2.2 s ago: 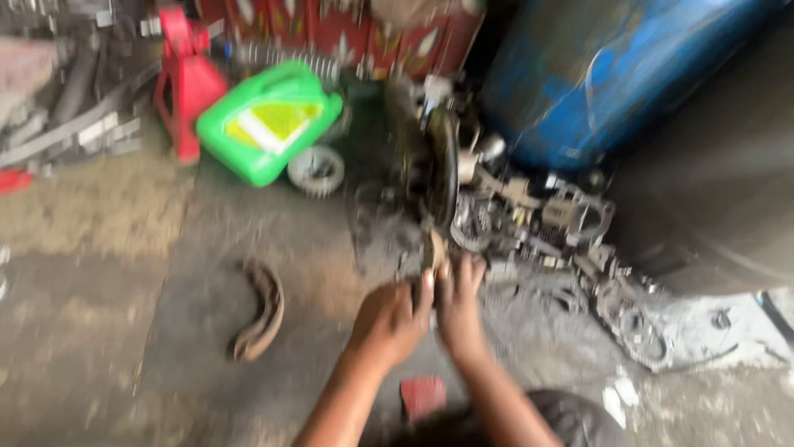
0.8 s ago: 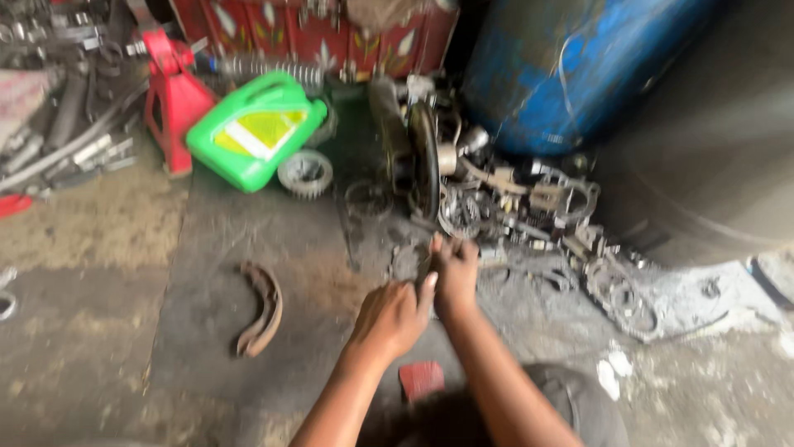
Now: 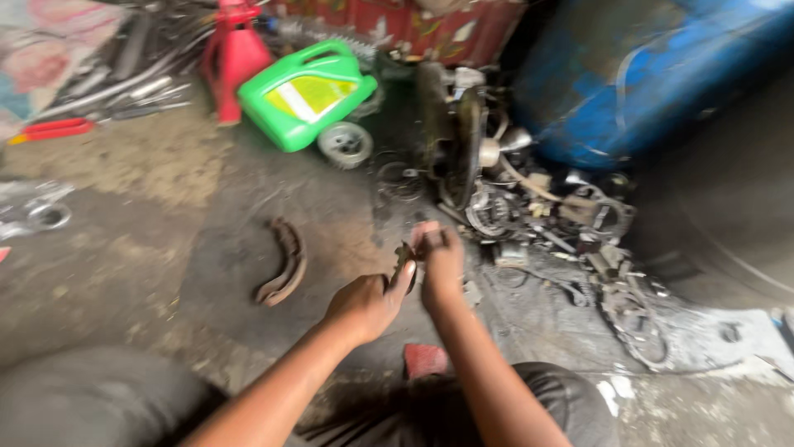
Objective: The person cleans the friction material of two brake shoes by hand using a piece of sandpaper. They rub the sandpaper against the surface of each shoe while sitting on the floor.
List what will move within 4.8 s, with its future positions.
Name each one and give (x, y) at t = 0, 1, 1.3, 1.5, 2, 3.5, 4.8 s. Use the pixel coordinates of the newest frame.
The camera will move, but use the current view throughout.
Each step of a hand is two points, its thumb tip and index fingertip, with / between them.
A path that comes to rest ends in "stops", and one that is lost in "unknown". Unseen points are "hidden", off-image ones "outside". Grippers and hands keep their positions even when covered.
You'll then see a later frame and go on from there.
curved brake shoe with tan lining: (406, 264) (379, 241) (387, 243) (395, 248) (393, 248) (419, 258) (415, 254)
small folded piece of red sandpaper: (424, 233) (396, 256) (399, 241) (404, 253) (396, 269) (432, 252) hidden
left hand: (407, 264)/(390, 300) (366, 223)/(366, 273) (381, 238)/(381, 287) (392, 248)/(387, 286) (385, 245)/(386, 287) (414, 260)/(394, 290) (406, 251)/(394, 281)
right hand: (429, 226)/(423, 234) (406, 246)/(402, 247) (406, 229)/(412, 240) (408, 244)/(416, 260) (399, 261)/(410, 277) (437, 242)/(443, 258) (423, 259)/(425, 271)

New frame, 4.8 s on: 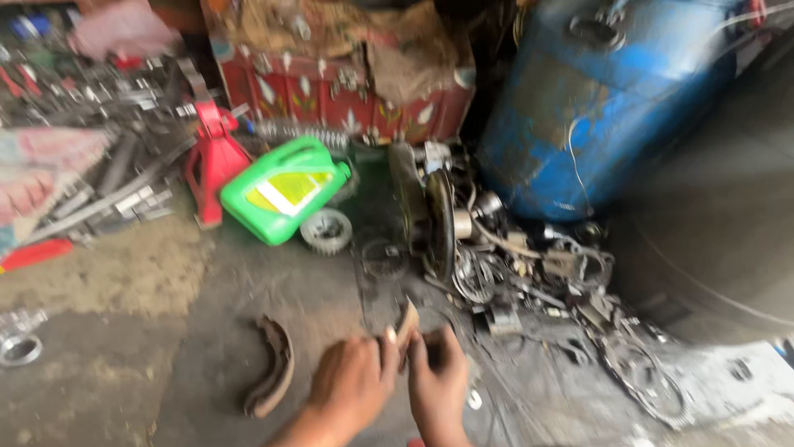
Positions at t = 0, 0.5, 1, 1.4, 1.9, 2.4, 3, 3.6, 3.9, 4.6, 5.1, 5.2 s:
curved brake shoe with tan lining: (404, 329) (394, 317) (383, 328) (383, 332) (392, 335) (406, 335) (392, 323) (344, 367) (343, 357) (355, 361) (357, 368) (357, 370)
small folded piece of red sandpaper: hidden hidden hidden (397, 321) (428, 307) (461, 291) (452, 292) (427, 302) (427, 306) (367, 349) (365, 356) hidden
left hand: (394, 329)/(387, 360) (384, 320)/(379, 355) (377, 328)/(364, 365) (379, 334)/(363, 374) (402, 332)/(368, 371) (384, 308)/(388, 364) (372, 315)/(371, 352) (358, 330)/(365, 352) (345, 337)/(349, 350) (353, 347)/(335, 367) (350, 344)/(339, 381) (348, 346)/(342, 375)
right hand: (414, 331)/(418, 343) (414, 319)/(418, 324) (400, 320)/(410, 333) (398, 311)/(407, 326) (405, 311)/(409, 319) (470, 281)/(463, 282) (460, 279)/(455, 284) (429, 284)/(428, 294) (430, 285)/(428, 297) (365, 348)/(360, 347) (368, 351)/(361, 351) (369, 356)/(361, 349)

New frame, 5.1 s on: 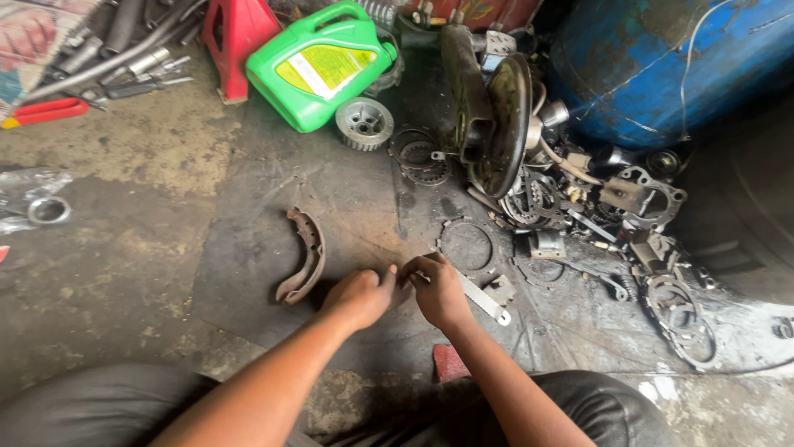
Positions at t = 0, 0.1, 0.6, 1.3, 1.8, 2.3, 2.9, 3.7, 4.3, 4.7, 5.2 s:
curved brake shoe with tan lining: (399, 292) (400, 294) (399, 293) (394, 294) (391, 276) (378, 273) (385, 270) (388, 270) (377, 280) (392, 270) (390, 270)
left hand: (395, 267)/(380, 302) (393, 269)/(382, 297) (387, 274)/(385, 297) (380, 279)/(376, 294) (380, 264)/(376, 279) (374, 256)/(368, 268) (373, 264)/(373, 277) (378, 264)/(376, 275) (377, 252)/(374, 261) (382, 263)/(375, 271) (380, 261)/(376, 274)
right hand: (412, 276)/(404, 275) (413, 281)/(405, 274) (408, 310)/(414, 279) (400, 298)/(404, 265) (394, 280)/(400, 249) (383, 293)/(385, 260) (397, 268)/(399, 247) (396, 270)/(401, 244) (373, 306)/(387, 265) (388, 281)/(405, 247) (391, 277)/(405, 245)

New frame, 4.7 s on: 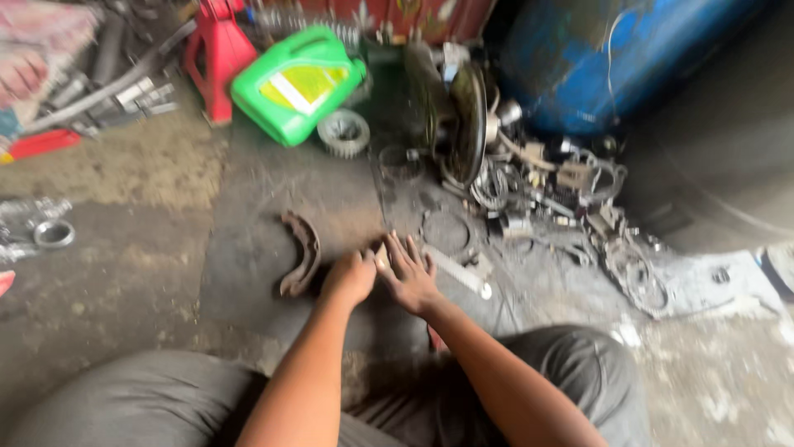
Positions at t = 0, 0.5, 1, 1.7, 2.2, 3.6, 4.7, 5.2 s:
left hand: (369, 255)/(363, 264) (368, 252)/(364, 266) (361, 252)/(357, 269) (364, 268)/(358, 266) (361, 250)/(359, 263) (361, 252)/(361, 263) (360, 247)/(350, 256) (342, 248)/(344, 267)
right hand: (377, 266)/(388, 237) (379, 262)/(388, 235) (379, 255)/(381, 236) (380, 264)/(381, 241) (383, 253)/(383, 237) (384, 270)/(385, 245) (362, 273)/(366, 241) (356, 287)/(353, 252)

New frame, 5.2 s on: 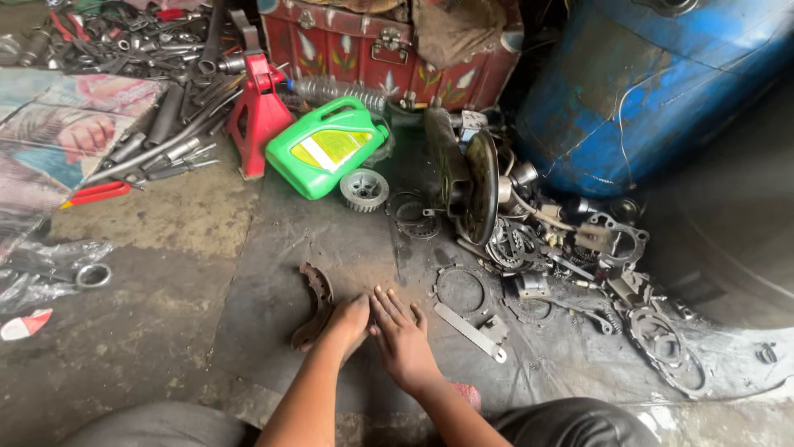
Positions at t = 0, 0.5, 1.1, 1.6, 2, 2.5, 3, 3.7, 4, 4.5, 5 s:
small folded piece of red sandpaper: hidden (459, 274) (445, 288) (433, 289) (407, 284) (416, 281) (397, 296) hidden hidden hidden hidden
left hand: (364, 292)/(365, 311) (363, 288)/(362, 308) (356, 293)/(360, 314) (357, 296)/(357, 314) (364, 313)/(362, 305) (365, 294)/(362, 309) (365, 291)/(362, 309) (373, 299)/(372, 320) (375, 295)/(374, 317) (374, 305)/(373, 326) (379, 303)/(377, 325)
right hand: (375, 332)/(374, 298) (482, 267)/(463, 274) (466, 274)/(448, 286) (454, 272)/(444, 281) (429, 281)/(420, 278) (421, 287)/(416, 272) (392, 303)/(404, 309) (397, 294)/(409, 309) (394, 294)/(406, 308) (398, 301)/(408, 317) (403, 285)/(410, 296)

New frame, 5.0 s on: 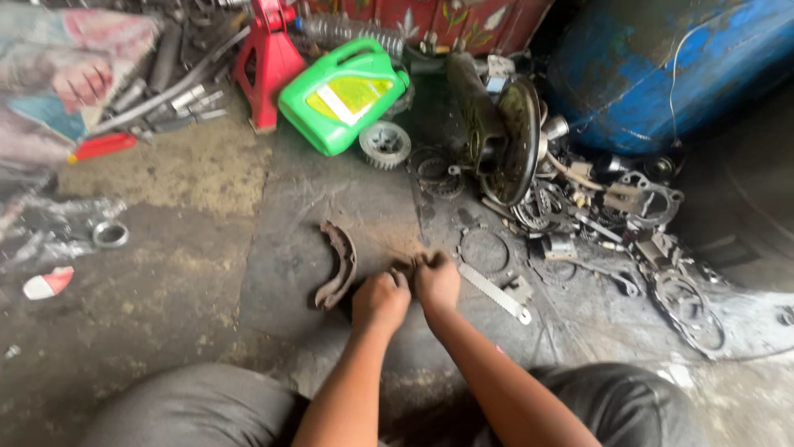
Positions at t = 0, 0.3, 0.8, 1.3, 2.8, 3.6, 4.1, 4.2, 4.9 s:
curved brake shoe with tan lining: (406, 273) (404, 270) (404, 279) (408, 279) (415, 279) (417, 278) (417, 275) (419, 273) (423, 273)
small folded piece of red sandpaper: hidden hidden hidden hidden hidden (443, 269) (453, 251) (453, 255) (438, 262)
left hand: (397, 273)/(394, 295) (400, 270)/(398, 293) (397, 276)/(397, 300) (398, 275)/(396, 297) (418, 298)/(405, 281) (406, 304)/(405, 278) (422, 286)/(406, 280) (422, 286)/(410, 263) (420, 288)/(417, 256)
right hand: (421, 255)/(427, 265) (419, 250)/(429, 264) (419, 277)/(428, 285) (420, 266)/(428, 270) (484, 272)/(482, 283) (444, 265)/(446, 262) (454, 252)/(454, 246) (452, 254)/(451, 250) (437, 261)/(436, 256)

